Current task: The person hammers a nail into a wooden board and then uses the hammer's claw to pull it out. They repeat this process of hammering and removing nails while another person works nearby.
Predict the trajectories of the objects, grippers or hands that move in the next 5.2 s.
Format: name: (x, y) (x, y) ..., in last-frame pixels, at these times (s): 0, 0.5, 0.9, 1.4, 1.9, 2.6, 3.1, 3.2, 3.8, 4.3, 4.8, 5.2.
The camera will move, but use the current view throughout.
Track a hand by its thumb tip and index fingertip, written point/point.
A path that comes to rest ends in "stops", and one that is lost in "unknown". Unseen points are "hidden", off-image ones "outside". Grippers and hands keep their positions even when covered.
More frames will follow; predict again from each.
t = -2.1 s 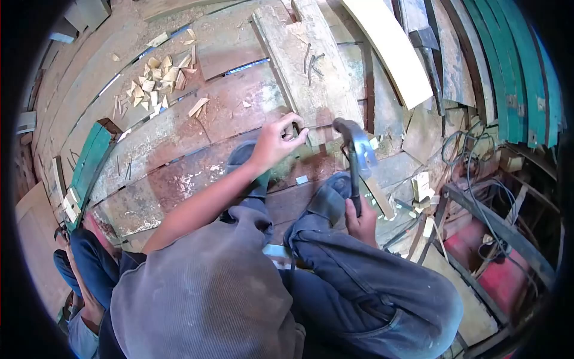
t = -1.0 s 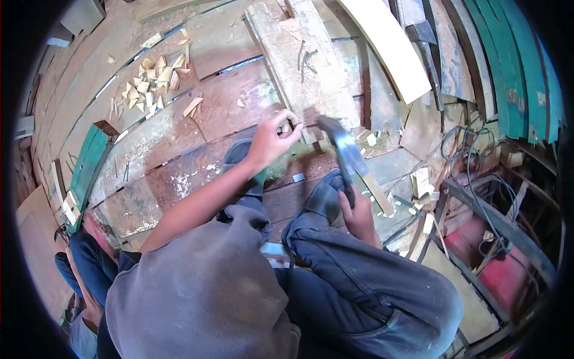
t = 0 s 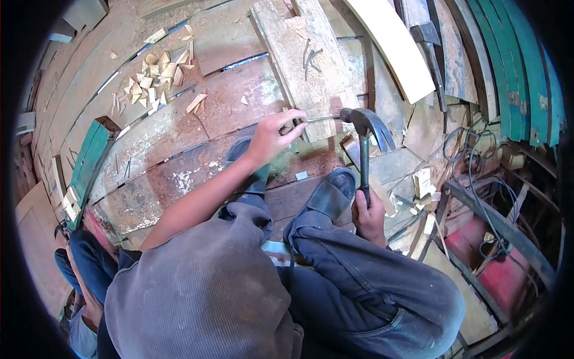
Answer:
claw hammer with dark handle: (364, 145) (371, 148) (366, 149) (360, 156) (369, 160) (367, 144) (377, 151) (373, 151) (357, 170) (342, 165) (350, 159) (352, 162)
long metal nail: (321, 118) (321, 119) (318, 121) (318, 121) (319, 121) (318, 121) (317, 127) (317, 127) (319, 130) (310, 134) (317, 132) (316, 132)
left hand: (304, 128)/(303, 116) (301, 131)/(298, 122) (297, 126)/(294, 121) (296, 128)/(294, 124) (295, 129)/(292, 126) (298, 129)/(293, 126) (300, 137)/(293, 130) (298, 139)/(292, 132) (300, 142)/(294, 136) stops
right hand: (358, 192)/(355, 201) (361, 192)/(356, 201) (358, 193)/(354, 202) (346, 201)/(351, 200) (349, 204)/(355, 196) (354, 191)/(351, 198) (365, 194)/(358, 206) (360, 195)/(355, 207) (343, 211)/(349, 206) (342, 202)/(347, 200) (345, 199)/(349, 196) (347, 200)/(349, 199)

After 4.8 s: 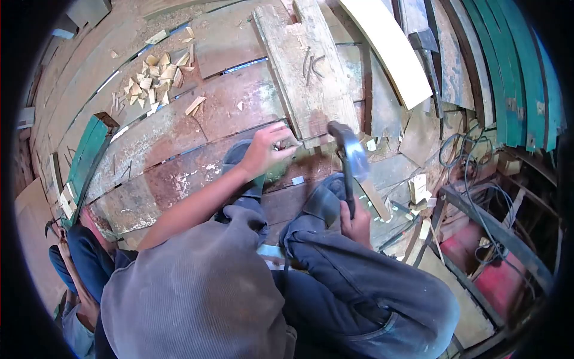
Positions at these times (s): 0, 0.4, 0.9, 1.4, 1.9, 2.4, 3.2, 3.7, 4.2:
claw hammer with dark handle: (346, 164) (348, 167) (370, 162) (358, 163) (360, 163) (355, 161) (363, 172) (371, 169) (339, 160)
left hand: (294, 147)/(294, 141) (293, 149)/(295, 143) (294, 137)/(291, 133) (296, 137)/(292, 129) (296, 136)/(292, 131) (296, 137)/(294, 134) (297, 136)/(291, 136) stops
right hand: (341, 204)/(344, 201) (342, 205)/(345, 204) (354, 203)/(350, 213) (348, 204)/(343, 215) (349, 206)/(342, 209) (344, 204)/(341, 208) (344, 209)/(348, 198) (349, 203)/(350, 201) (337, 195)/(341, 193)

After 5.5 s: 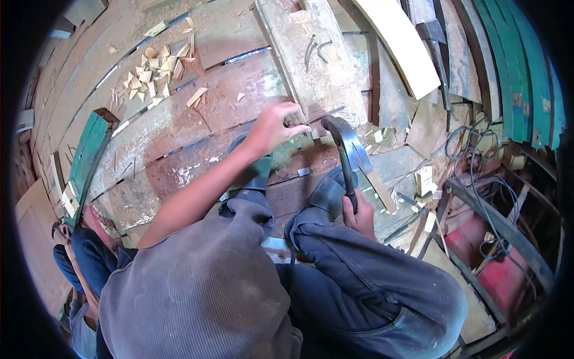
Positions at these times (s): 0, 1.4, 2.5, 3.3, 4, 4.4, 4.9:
claw hammer with dark handle: (343, 156) (345, 152) (387, 148) (376, 146) (358, 133) stops
long metal nail: (324, 115) (315, 122) (326, 111) (323, 106) stops
left hand: (308, 130)/(297, 123) (309, 131)/(298, 122) (307, 124)/(302, 119) (305, 121)/(302, 117) (303, 119)/(299, 119) (304, 119)/(296, 120) (304, 112)/(295, 123)
right hand: (343, 198)/(347, 200) (342, 194)/(345, 195) (371, 202)/(366, 199) (358, 193)/(362, 189) (358, 178)/(359, 177) stops

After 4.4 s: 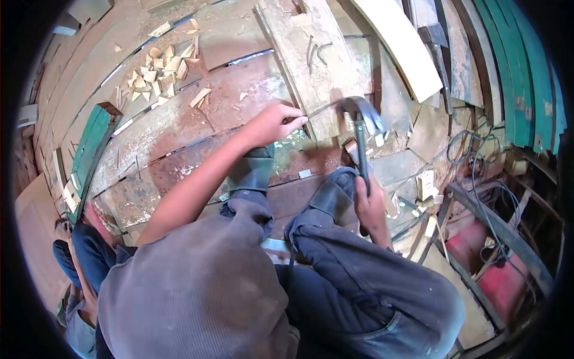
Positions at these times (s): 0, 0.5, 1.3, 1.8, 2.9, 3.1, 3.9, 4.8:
claw hammer with dark handle: (360, 135) (363, 135) (356, 136) (378, 137) (348, 136) (349, 134) (374, 151) (377, 139)
long metal nail: (322, 109) (321, 108) (320, 108) (320, 107) (314, 107) (315, 108) (320, 106) (163, 138)
left hand: (305, 121)/(297, 122) (305, 114)/(296, 124) (304, 110)/(290, 123) (303, 111)/(288, 126) (307, 106)/(289, 123) (305, 106)/(289, 125) (302, 113)/(292, 128) (168, 129)/(178, 141)
right hand: (357, 178)/(358, 179) (361, 180)/(361, 179) (355, 177)/(358, 176) (365, 186)/(361, 189) (350, 178)/(351, 178) (349, 178)/(349, 182) (355, 187)/(356, 190) (368, 182)/(360, 193)

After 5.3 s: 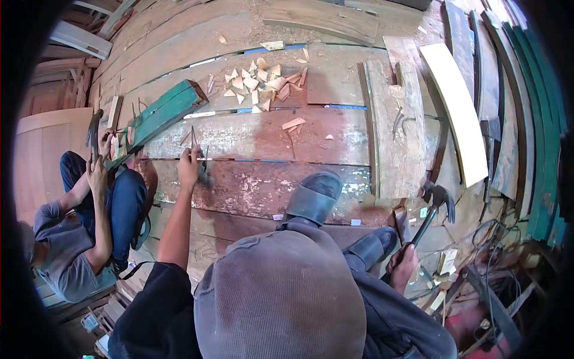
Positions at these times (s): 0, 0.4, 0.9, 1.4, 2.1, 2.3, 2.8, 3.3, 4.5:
claw hammer with dark handle: (430, 214) (431, 214) (436, 219) (435, 222) (397, 221) (400, 220) (403, 214) (395, 211) (396, 212)
slightly bent metal nail: (396, 121) (396, 121) (396, 121) (395, 115) (385, 178) (385, 178) (387, 180) (383, 180) (382, 181)
left hand: (194, 149)/(193, 152) (181, 150)/(178, 153) (354, 101)/(368, 93) (387, 114)/(393, 108) (377, 181)/(372, 183) (377, 183)/(370, 186) (381, 182)/(371, 182) (382, 182)/(371, 182) (381, 180)/(369, 187)
right hand: (412, 245)/(401, 249) (413, 245)/(401, 250) (417, 246)/(406, 253) (417, 248)/(406, 255) (384, 253)/(382, 258) (384, 253)/(381, 258) (388, 248)/(385, 251) (386, 242)/(385, 244) (387, 245)/(388, 247)

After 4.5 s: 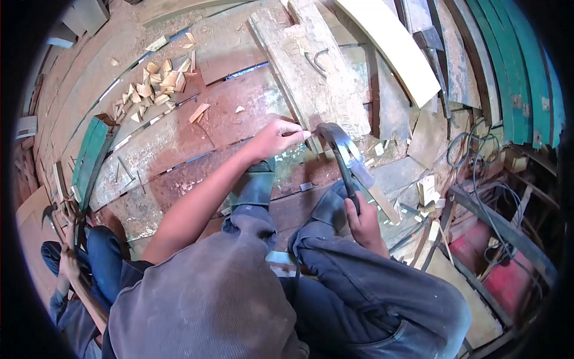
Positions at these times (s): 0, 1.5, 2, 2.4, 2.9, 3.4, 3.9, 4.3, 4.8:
claw hammer with dark handle: (342, 162) (368, 157) (359, 163) (343, 158) (352, 161) (359, 168) (351, 168) (353, 164) (384, 152)
left hand: (309, 134)/(299, 145) (311, 134)/(300, 149) (315, 133)/(306, 147) (311, 134)/(306, 146) (310, 135)/(306, 143) (309, 135)/(306, 143) (308, 136)/(306, 136) stops
right hand: (346, 201)/(349, 202) (358, 203)/(355, 208) (351, 207)/(353, 206) (346, 197)/(349, 197) (350, 205)/(353, 202) (349, 211)/(354, 207) (347, 206)/(349, 201) (347, 205)/(351, 202) (372, 196)/(364, 202)

